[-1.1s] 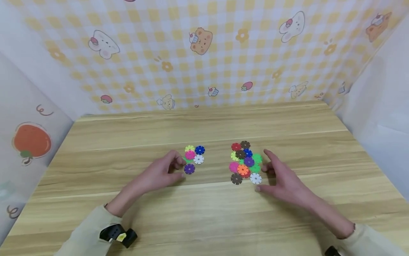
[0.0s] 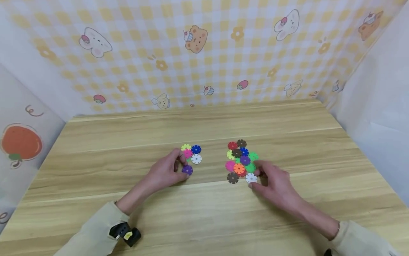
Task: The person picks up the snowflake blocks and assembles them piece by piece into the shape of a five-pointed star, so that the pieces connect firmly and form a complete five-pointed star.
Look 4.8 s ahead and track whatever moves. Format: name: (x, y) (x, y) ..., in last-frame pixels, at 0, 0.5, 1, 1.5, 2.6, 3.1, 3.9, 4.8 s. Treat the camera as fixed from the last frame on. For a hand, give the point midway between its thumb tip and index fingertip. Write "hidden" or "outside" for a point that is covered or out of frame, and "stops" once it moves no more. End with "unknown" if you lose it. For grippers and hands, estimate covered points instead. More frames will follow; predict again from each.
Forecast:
purple snowflake block: (187, 170) (186, 170) (182, 171) (189, 172) (198, 187) (201, 188) (203, 186) (192, 173)
white snowflake block: (252, 178) (252, 179) (252, 179) (235, 176) (208, 188) (209, 190) (212, 188) (201, 173)
left hand: (184, 171) (184, 170) (182, 172) (186, 176) (197, 192) (200, 194) (206, 191) (194, 179)
right hand: (251, 175) (248, 182) (251, 181) (237, 175) (209, 186) (209, 187) (215, 182) (246, 173)

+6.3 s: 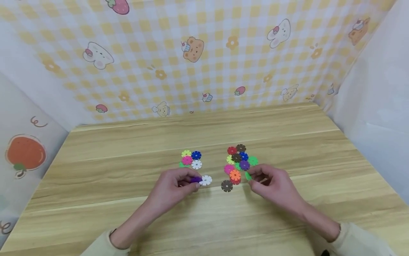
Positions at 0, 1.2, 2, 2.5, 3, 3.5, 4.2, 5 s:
purple snowflake block: (196, 180) (206, 184) (208, 191) (212, 183) (210, 149) (215, 138) stops
white snowflake block: (206, 181) (214, 191) (216, 194) (219, 192) (216, 152) (221, 140) (220, 136) (220, 136)
green snowflake block: (249, 176) (217, 183) (216, 195) (218, 187) (214, 147) (221, 136) (222, 132) (221, 132)
left hand: (198, 185) (209, 190) (210, 198) (213, 189) (208, 149) (213, 138) (212, 135) (191, 141)
right hand: (247, 181) (216, 189) (214, 200) (217, 192) (247, 177) (257, 174) (252, 160) (253, 166)

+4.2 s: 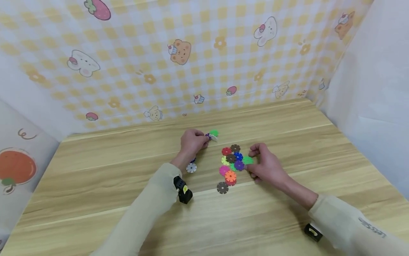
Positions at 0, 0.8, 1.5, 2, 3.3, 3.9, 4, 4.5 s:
green snowflake block: (248, 161) (250, 164) (247, 172) (239, 171) (223, 180) (223, 186) (223, 187) (220, 190)
white snowflake block: (192, 168) (192, 168) (191, 170) (196, 169) (212, 179) (214, 185) (214, 186) (211, 188)
left hand: (205, 137) (184, 144) (190, 172) (190, 176) (216, 184) (215, 188) (215, 189) (212, 192)
right hand: (246, 160) (247, 166) (247, 171) (241, 172) (225, 179) (225, 188) stops

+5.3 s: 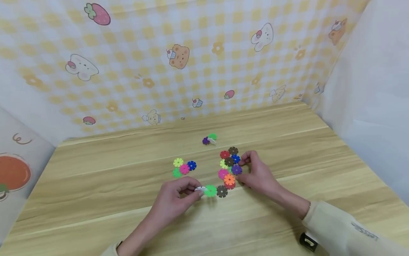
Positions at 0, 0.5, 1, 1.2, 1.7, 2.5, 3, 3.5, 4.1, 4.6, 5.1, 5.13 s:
green snowflake block: (210, 191) (210, 189) (212, 193) (210, 193) (212, 198) (212, 200) (212, 198) (212, 197) (207, 202) (211, 189) (211, 155) (211, 153)
white snowflake block: (201, 189) (200, 187) (203, 188) (202, 189) (203, 189) (204, 189) (204, 188) (204, 188) (200, 193) (206, 181) (205, 153) (205, 152)
purple snowflake block: (237, 170) (239, 172) (217, 188) (214, 189) (215, 192) (214, 194) (215, 189) (215, 188) (209, 194) (215, 183) (210, 149) (210, 148)
left hand: (202, 194) (200, 191) (203, 190) (203, 191) (204, 192) (204, 193) (204, 192) (204, 192) (201, 198) (204, 185) (202, 156) (202, 155)
right hand: (238, 171) (237, 172) (218, 184) (216, 185) (217, 190) (219, 200) (224, 193) (216, 191) (210, 200) (219, 186) (244, 187) (243, 187)

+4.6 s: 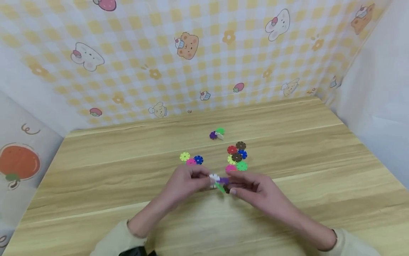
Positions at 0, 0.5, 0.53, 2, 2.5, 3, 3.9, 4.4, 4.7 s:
green snowflake block: (220, 187) (219, 151) (219, 149) (221, 144) stops
white snowflake block: (214, 178) (212, 149) (212, 147) (214, 143) stops
purple snowflake block: (224, 181) (218, 145) (218, 144) (221, 138) stops
pink snowflake block: (191, 162) (191, 162) (191, 162) (191, 162) (193, 171) (193, 171) (210, 180) (214, 183) (216, 184)
green snowflake block: (242, 166) (242, 166) (242, 166) (245, 169) (251, 179) (240, 182) (223, 182) (225, 183) (224, 186)
left hand: (211, 182) (209, 152) (209, 150) (188, 155) (195, 164) (195, 173) (209, 177) (213, 187) (214, 189)
right hand: (227, 184) (252, 185) (252, 185) (243, 170) (249, 177) (240, 181) (223, 180) (223, 184) (223, 186)

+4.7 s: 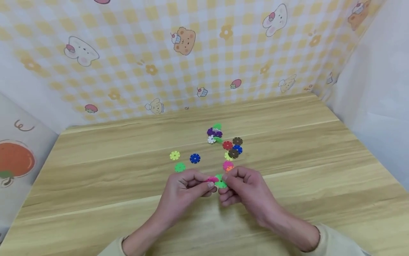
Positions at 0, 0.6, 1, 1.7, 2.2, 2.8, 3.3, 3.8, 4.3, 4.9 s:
pink snowflake block: (212, 180) (202, 168) (198, 170) (201, 172) (200, 172) (206, 175) (207, 176) (211, 181) (214, 181) (203, 158)
green snowflake block: (220, 181) (213, 171) (208, 173) (210, 175) (209, 176) (213, 183) (212, 184) (215, 190) (218, 192) (209, 167)
orange snowflake block: (229, 169) (229, 169) (231, 172) (225, 170) (224, 168) (219, 177) (218, 177) (218, 183) (221, 184) (212, 161)
left hand: (211, 185) (202, 172) (198, 174) (200, 176) (199, 175) (207, 179) (208, 179) (213, 185) (216, 186) (203, 163)
right hand: (220, 182) (240, 175) (231, 178) (221, 167) (222, 168) (219, 178) (216, 179) (217, 190) (219, 191) (242, 175)

